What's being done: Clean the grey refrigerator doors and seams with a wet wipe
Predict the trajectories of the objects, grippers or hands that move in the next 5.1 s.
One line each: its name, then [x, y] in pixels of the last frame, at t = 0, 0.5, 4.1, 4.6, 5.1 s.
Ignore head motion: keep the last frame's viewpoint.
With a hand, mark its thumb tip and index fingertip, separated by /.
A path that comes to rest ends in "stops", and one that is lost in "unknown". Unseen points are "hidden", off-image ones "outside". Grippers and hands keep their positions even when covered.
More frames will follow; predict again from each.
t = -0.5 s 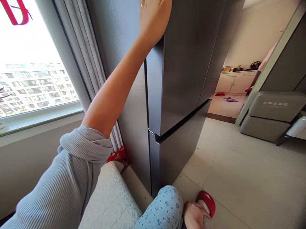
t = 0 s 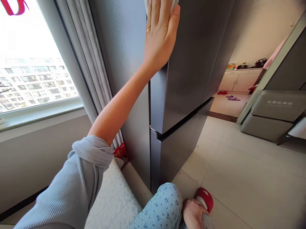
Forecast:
white wet wipe: [162, 4] [161, 36] outside [162, 28] [161, 63]
left hand: [174, 9]/outside [175, 55]/[175, 22] [177, 4]/outside [171, 55]/[167, 18] [166, 85]/[163, 60]

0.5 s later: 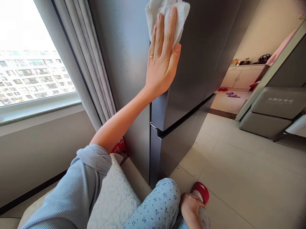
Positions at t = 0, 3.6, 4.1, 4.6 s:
white wet wipe: [167, 19] outside [168, 9] [165, 53]
left hand: [183, 42]/[184, 1] outside [177, 42]/outside [169, 78]/[168, 49]

